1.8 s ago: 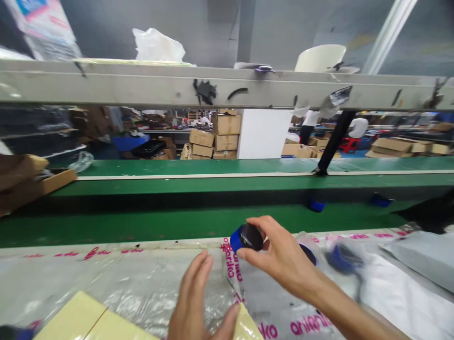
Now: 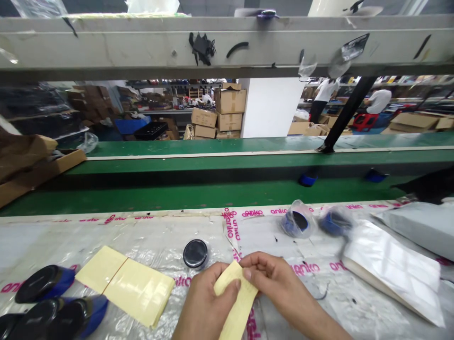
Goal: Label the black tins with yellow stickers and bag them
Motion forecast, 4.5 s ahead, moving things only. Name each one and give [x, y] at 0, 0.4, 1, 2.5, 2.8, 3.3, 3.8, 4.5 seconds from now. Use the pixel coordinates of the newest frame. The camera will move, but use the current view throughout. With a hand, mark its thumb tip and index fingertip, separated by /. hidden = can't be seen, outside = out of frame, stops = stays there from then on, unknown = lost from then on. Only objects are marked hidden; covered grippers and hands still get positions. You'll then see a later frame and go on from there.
round black and blue tin: [196, 254] [196, 254] [196, 254] [196, 254] [196, 254] [199, 246] [210, 227] [212, 230]
yellow sticker sheet: [236, 300] [237, 304] [238, 307] [239, 305] [231, 273] stops
right hand: [241, 272]/[240, 273] [246, 274]/[246, 278] [245, 274]/[244, 278] [248, 262]/[248, 268] [245, 251]/[247, 259] [233, 239]/[234, 245] [221, 225]/[223, 232] [221, 230]/[221, 235]

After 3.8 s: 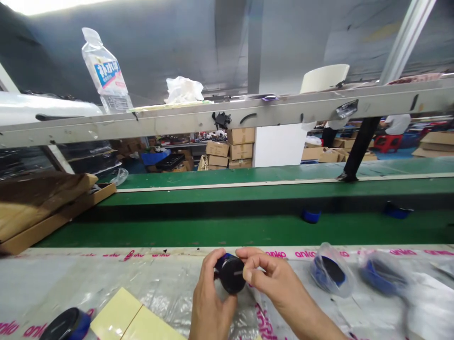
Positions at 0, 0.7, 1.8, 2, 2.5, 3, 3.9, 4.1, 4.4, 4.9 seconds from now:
left hand: [227, 285]/[221, 252] [229, 295]/[227, 260] [228, 291]/[228, 261] [228, 289]/[228, 261] [230, 287]/[229, 261] [230, 287]/[229, 261] [234, 286]/[226, 260] [231, 288]/[227, 264] [236, 284]/[226, 261] [236, 284]/[226, 259]
right hand: [244, 273]/[248, 282] [245, 278]/[245, 285] [245, 278]/[242, 283] [246, 278]/[243, 283] [246, 279]/[243, 282] [246, 279]/[243, 282] [238, 272]/[239, 259] [232, 281]/[235, 261] [238, 268]/[235, 261] [237, 259]/[233, 265]

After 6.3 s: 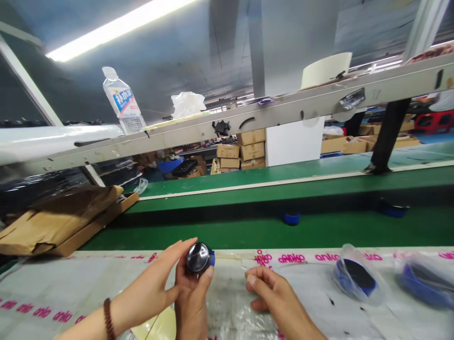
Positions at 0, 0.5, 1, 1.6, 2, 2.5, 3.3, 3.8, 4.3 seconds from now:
round black and blue tin: [292, 218] [292, 218] [292, 218] [238, 242] [232, 279] [236, 281] [235, 283] [244, 279] [241, 280]
left hand: [183, 285]/[196, 244] [218, 258]/[206, 239] unknown
right hand: [247, 276]/[246, 281] [245, 274]/[246, 279] [267, 218]/[268, 210] [242, 239]/[246, 230] [277, 316]/[276, 309] outside [280, 339]/[275, 334] [286, 325]/[279, 311] [280, 313]/[275, 313]

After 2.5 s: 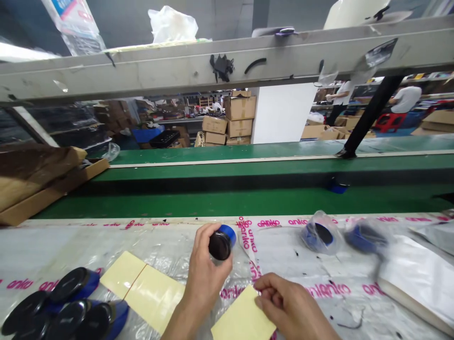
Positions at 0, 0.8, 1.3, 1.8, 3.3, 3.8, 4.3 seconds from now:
yellow sticker sheet: [244, 318] [241, 307] [252, 287] [253, 295] [250, 306] stops
left hand: [224, 252]/[221, 226] [220, 251]/[218, 228] [230, 244]/[217, 223] [255, 282]/[255, 278] [248, 275]/[247, 288] stops
right hand: [261, 299]/[255, 294] [254, 284]/[249, 281] [261, 273]/[255, 264] [259, 266]/[254, 266] [264, 280]/[257, 283] stops

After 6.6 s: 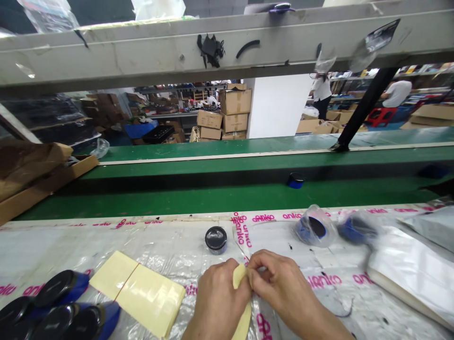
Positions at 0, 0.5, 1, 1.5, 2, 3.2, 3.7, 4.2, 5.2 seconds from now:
round black and blue tin: [216, 240] [216, 240] [216, 240] [216, 240] [216, 240] [216, 240] [216, 240] [216, 240] [218, 249]
yellow sticker sheet: [243, 303] [242, 302] [242, 302] [242, 302] [242, 302] [244, 286] stops
left hand: [241, 276]/[240, 286] [239, 275]/[240, 284] [240, 276]/[239, 287] [242, 274]/[242, 285] [242, 277]/[241, 287] [251, 270]/[254, 275] [245, 265]/[249, 279] [233, 261]/[232, 255] [225, 249]/[213, 232]
right hand: [256, 272]/[250, 279] [251, 272]/[247, 279] [254, 275]/[250, 282] [255, 274]/[250, 281] [255, 275]/[251, 283] [255, 263]/[256, 270] [250, 263]/[247, 265] [256, 259]/[258, 269] [239, 240]/[240, 246]

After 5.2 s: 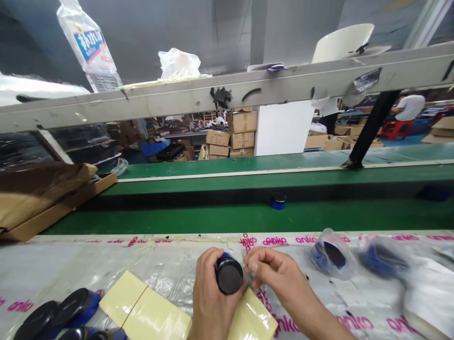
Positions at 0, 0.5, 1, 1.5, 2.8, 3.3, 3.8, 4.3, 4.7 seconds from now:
round black and blue tin: [228, 274] [235, 278] stops
left hand: [236, 274]/[223, 255] [245, 277]/[233, 259] [245, 276]/[234, 259] [245, 278]/[234, 260] [244, 277]/[233, 260] [245, 278]/[234, 262] [245, 278]/[234, 263] [241, 276]/[233, 261] [243, 274]/[231, 259]
right hand: [250, 265]/[252, 272] [247, 276]/[249, 282] [246, 278]/[248, 287] [246, 279]/[248, 287] [247, 280]/[249, 289] [247, 281]/[247, 290] [247, 280]/[244, 288] [250, 278]/[239, 280] [245, 271]/[243, 263]

